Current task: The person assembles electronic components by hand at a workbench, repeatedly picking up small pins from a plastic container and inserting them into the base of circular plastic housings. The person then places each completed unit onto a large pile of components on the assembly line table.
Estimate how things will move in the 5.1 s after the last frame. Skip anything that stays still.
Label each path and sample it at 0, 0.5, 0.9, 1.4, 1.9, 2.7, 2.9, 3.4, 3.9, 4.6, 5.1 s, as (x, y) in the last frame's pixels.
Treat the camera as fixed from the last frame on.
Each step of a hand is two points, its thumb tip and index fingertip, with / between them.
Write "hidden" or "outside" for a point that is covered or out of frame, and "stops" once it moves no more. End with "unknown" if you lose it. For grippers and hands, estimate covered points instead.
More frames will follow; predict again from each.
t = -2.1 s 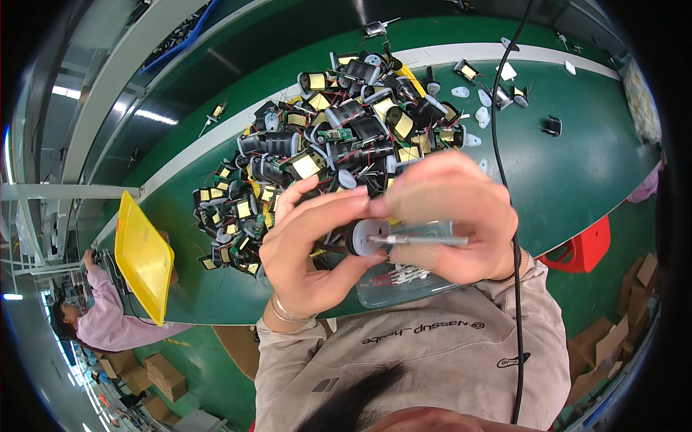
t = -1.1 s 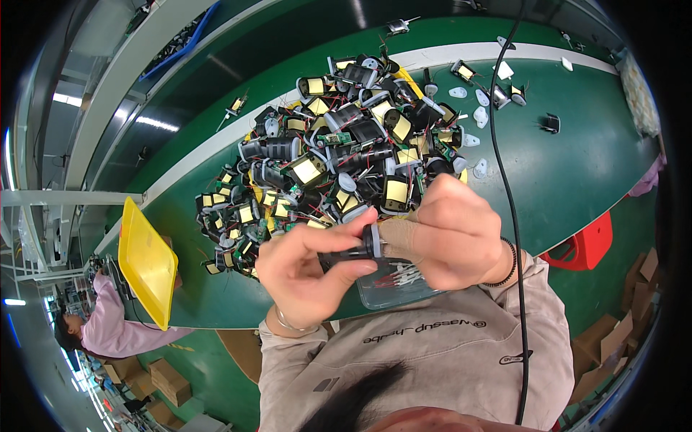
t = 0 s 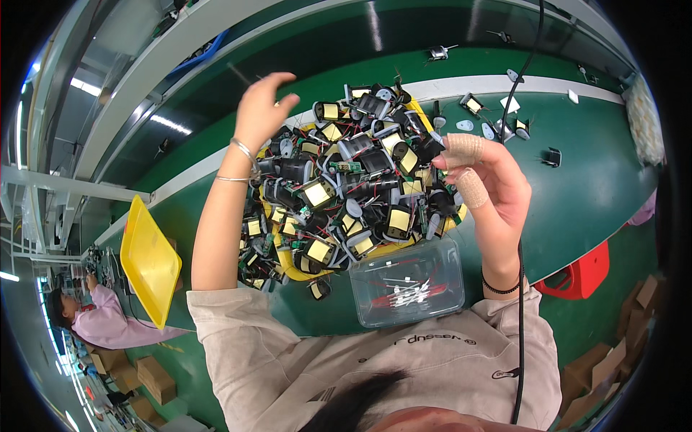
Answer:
black housing with grey cap: (324, 187) (299, 142) (283, 114) stops
black housing with grey cap: hidden (279, 108) (293, 180) (319, 229) (353, 250) (388, 274) (386, 257) (394, 258) (388, 253) stops
white pin with red wires: hidden hidden hidden hidden (446, 222) (430, 222) (475, 203) (463, 263) (449, 286) (429, 298) (426, 299)
left hand: (295, 95)/(291, 71) (284, 94)/(294, 84) (275, 180)/(278, 178) (306, 232)/(308, 215) (341, 255)/(364, 204) (394, 305)/(408, 259) (394, 277)/(395, 234) (409, 269)/(396, 235) (402, 262)/(388, 233) (402, 262)/(383, 236) (402, 263)/(382, 239)
right hand: (459, 169)/(452, 135) (490, 196)/(487, 171) (420, 282)/(415, 271) (401, 281)/(390, 265) (438, 218)/(459, 156) (423, 244)/(410, 204) (469, 205)/(486, 185) (444, 265)/(457, 251) (429, 282)/(438, 267) (435, 286)/(428, 285) (434, 287)/(426, 291)

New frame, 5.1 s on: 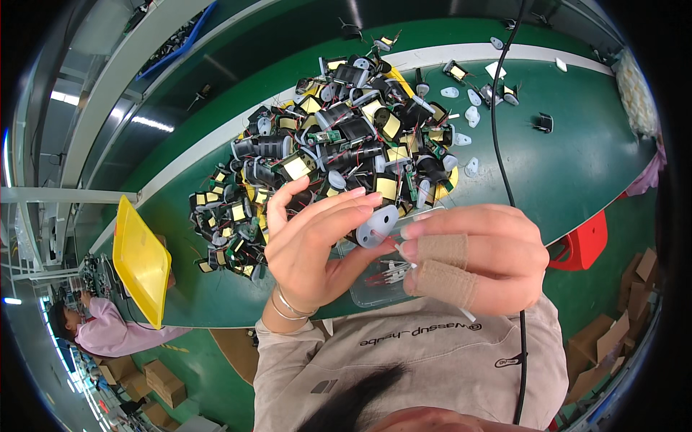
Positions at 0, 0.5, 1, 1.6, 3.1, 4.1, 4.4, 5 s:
black housing with grey cap: (373, 227) (370, 232) (361, 239) (356, 229) (316, 136) hidden hidden (277, 108)
white pin with red wires: (419, 269) (428, 267) (390, 235) (392, 220) (350, 117) hidden hidden hidden
black housing with grey cap: hidden hidden hidden hidden hidden (301, 59) (254, 127) (290, 201)
left hand: (392, 234)/(365, 206) (390, 231)/(367, 202) (386, 247)/(352, 227) (369, 238)/(347, 222) (315, 139)/(310, 123) (314, 70)/(308, 50) (260, 133)/(258, 90) (302, 212)/(289, 167)
right hand: (428, 255)/(419, 259) (410, 257)/(403, 240) (397, 238)/(399, 211) (407, 226)/(402, 189) (424, 145)/(403, 120) (514, 154)/(513, 123) (420, 254)/(411, 243) (402, 259)/(382, 244)

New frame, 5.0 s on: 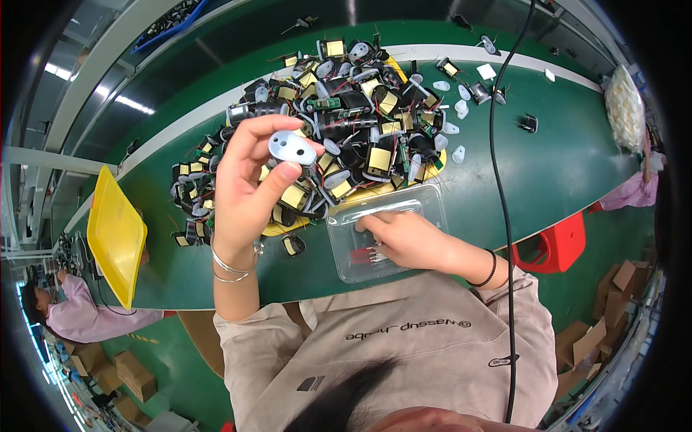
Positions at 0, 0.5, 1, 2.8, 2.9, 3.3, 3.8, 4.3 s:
black housing with grey cap: (291, 150) (358, 206) (365, 191) (370, 170) stops
white pin with red wires: hidden (403, 173) (397, 145) (439, 202) (438, 205) (436, 215) (435, 219) (420, 230)
left hand: (303, 161)/(293, 119) (368, 232)/(370, 185) (378, 226)/(372, 174) (376, 177)/(368, 147) (377, 178)/(368, 147) (378, 185)/(366, 150) (377, 185)/(366, 151) (368, 185)/(362, 152)
right hand: (387, 238)/(368, 222) (406, 177)/(392, 120) (389, 152)/(382, 88) (415, 188)/(419, 162) (416, 190)/(421, 163) (427, 203)/(419, 172) (426, 209)/(424, 183) (414, 200)/(402, 183)

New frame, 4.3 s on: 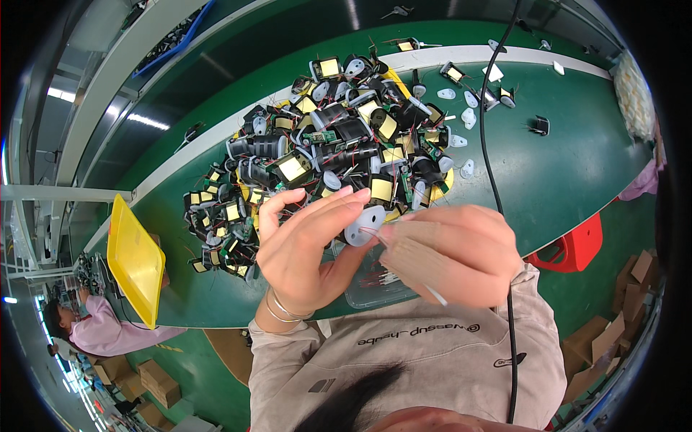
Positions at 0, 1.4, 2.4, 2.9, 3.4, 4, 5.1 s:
black housing with grey cap: (362, 226) (350, 249) (317, 15) stops
white pin with red wires: (416, 276) (383, 241) (344, 2) stops
black housing with grey cap: (496, 46) (496, 46) (496, 46) (488, 47) (510, 43) (499, 88) (312, 258)
left hand: (367, 227)/(355, 202) (370, 254)/(350, 235) (192, 106)/(189, 98) (184, 155)/(183, 147) (178, 192)/(176, 184) (359, 117)/(360, 101) (339, 267)/(319, 236)
right hand: (409, 249)/(394, 240) (398, 241)/(390, 217) (515, 66)/(521, 48) (501, 62)/(498, 48) (508, 38)/(511, 25) (513, 82)/(507, 63) (401, 265)/(389, 253)

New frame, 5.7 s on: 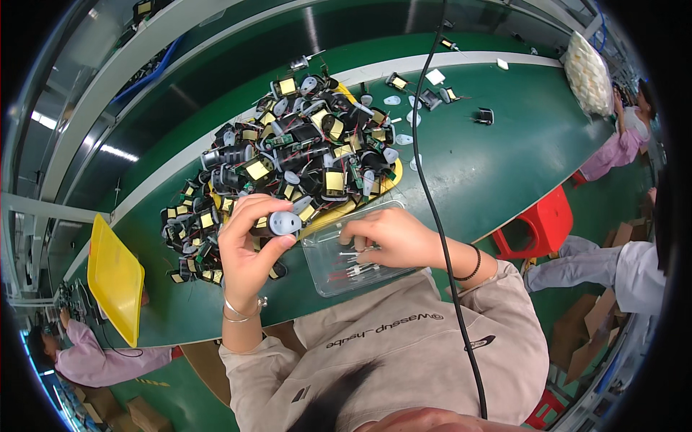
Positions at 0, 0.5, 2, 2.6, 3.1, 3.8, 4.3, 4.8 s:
black housing with grey cap: (278, 224) (249, 222) (299, 206) (303, 179) (308, 186) (303, 187) (299, 188) (296, 188)
white pin with red wires: hidden hidden (347, 165) (391, 113) (368, 170) (360, 194) (351, 206) (345, 213)
left hand: (297, 234)/(285, 204) (265, 229)/(251, 198) (293, 231)/(317, 190) (315, 192)/(303, 158) (321, 190)/(307, 159) (316, 189)/(299, 158) (313, 189)/(293, 162) (313, 188)/(290, 162)
right hand: (367, 254)/(352, 236) (521, 233)/(533, 222) (345, 137)/(307, 92) (368, 128)/(375, 99) (337, 183)/(337, 158) (347, 188)/(333, 166) (344, 195)/(334, 179) (341, 197)/(332, 183)

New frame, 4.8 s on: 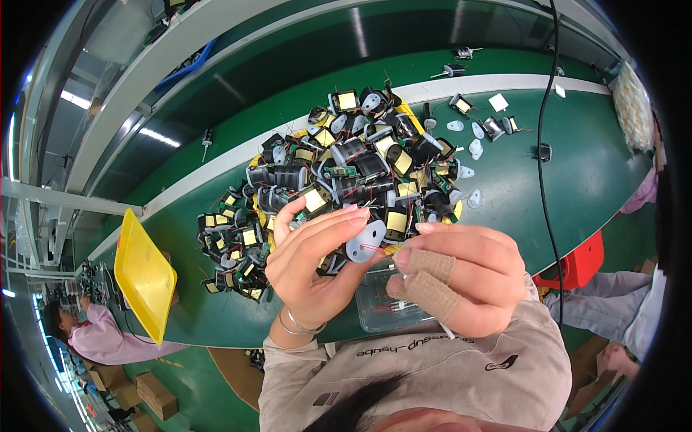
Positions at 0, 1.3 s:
black housing with grey cap: (362, 242) (354, 261)
white pin with red wires: (422, 299) (385, 259)
left hand: (379, 243)/(361, 218) (375, 268)/(354, 255)
right hand: (419, 278)/(413, 266) (392, 261)/(386, 248)

